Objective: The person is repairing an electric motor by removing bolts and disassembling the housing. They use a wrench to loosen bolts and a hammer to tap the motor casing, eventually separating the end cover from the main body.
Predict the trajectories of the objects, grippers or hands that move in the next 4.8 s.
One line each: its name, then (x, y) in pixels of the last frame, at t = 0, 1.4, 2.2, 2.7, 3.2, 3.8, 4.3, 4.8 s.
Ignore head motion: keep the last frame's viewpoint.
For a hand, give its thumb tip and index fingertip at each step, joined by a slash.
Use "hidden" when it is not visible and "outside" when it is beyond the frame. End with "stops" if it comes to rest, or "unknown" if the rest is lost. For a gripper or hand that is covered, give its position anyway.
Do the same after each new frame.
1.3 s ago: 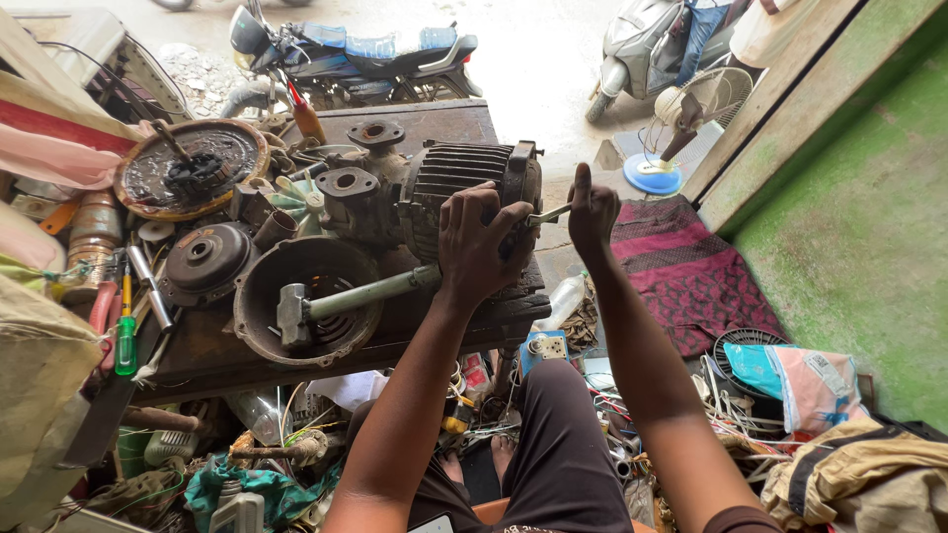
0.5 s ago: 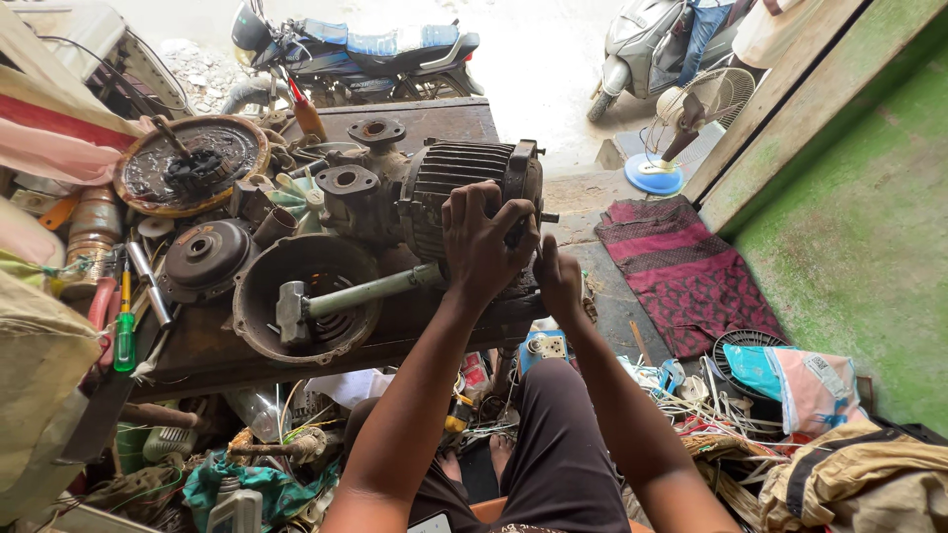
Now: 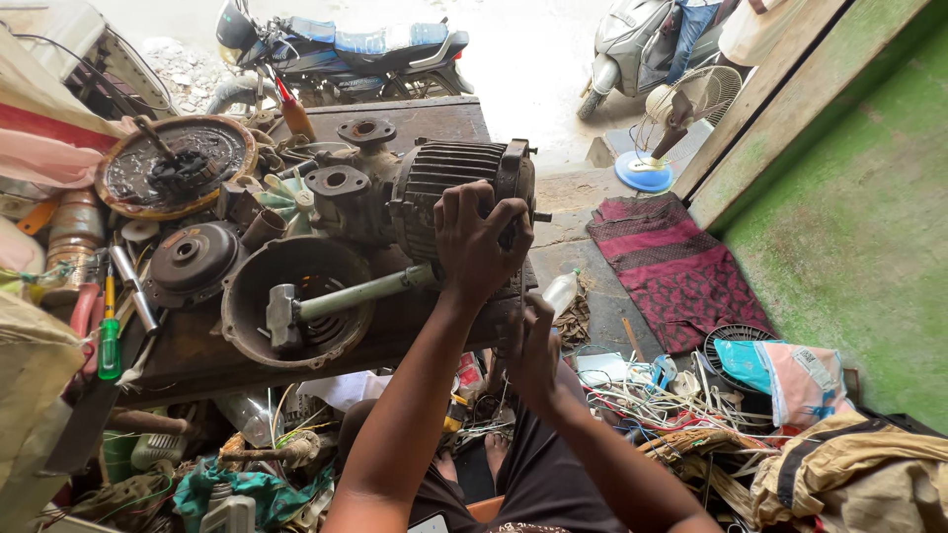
metal wrench: (521, 284) (537, 186) (555, 187) (559, 185) (551, 212) (551, 220) (554, 237) (540, 262)
left hand: (525, 219)/(521, 209) (526, 223)/(499, 186) (535, 232)/(514, 193) (541, 229)/(516, 196) (535, 226)/(515, 195) (537, 227)/(520, 198) (538, 231)/(519, 201) (531, 224)/(519, 198)
right hand: (515, 318)/(529, 301) (540, 125)/(541, 154) (569, 103)/(574, 149) (576, 100)/(581, 145) (555, 166)/(556, 200) (575, 176)/(562, 217) (572, 226)/(566, 246) (551, 271)/(542, 292)

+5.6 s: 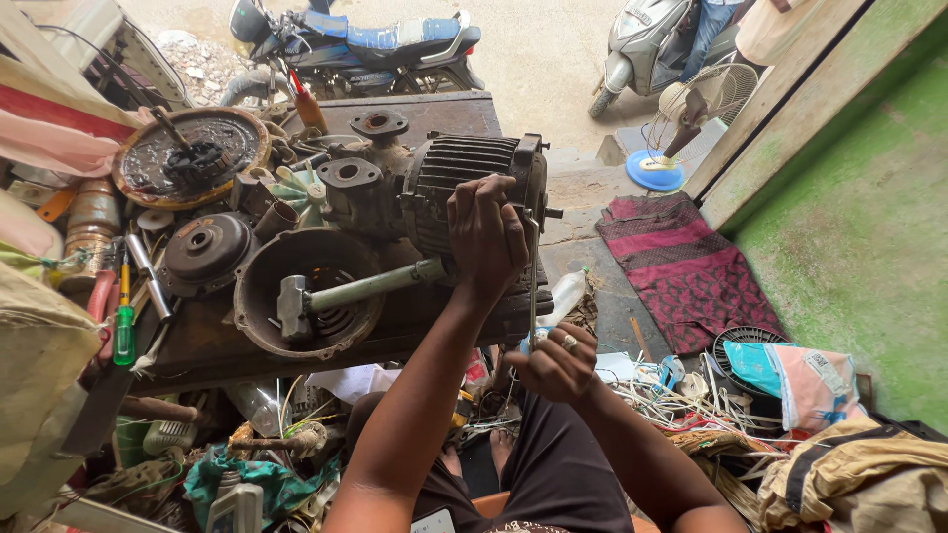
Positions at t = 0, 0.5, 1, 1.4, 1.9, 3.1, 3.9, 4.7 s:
metal wrench: (533, 284) (539, 209) (558, 163) (546, 196) (554, 197) (541, 247) (527, 273) (521, 280)
left hand: (507, 207)/(508, 177) (496, 210)/(497, 177) (503, 207)/(492, 170) (529, 210)/(498, 171) (532, 211)/(499, 176) (532, 211)/(514, 177) (529, 210)/(515, 181) (504, 199)/(507, 181)
right hand: (505, 353)/(536, 359) (546, 71)/(569, 100) (549, 88)/(569, 96) (536, 160)/(543, 167) (588, 139)/(567, 181) (546, 258)/(540, 272) (505, 295)/(510, 281) (478, 365)/(508, 358)

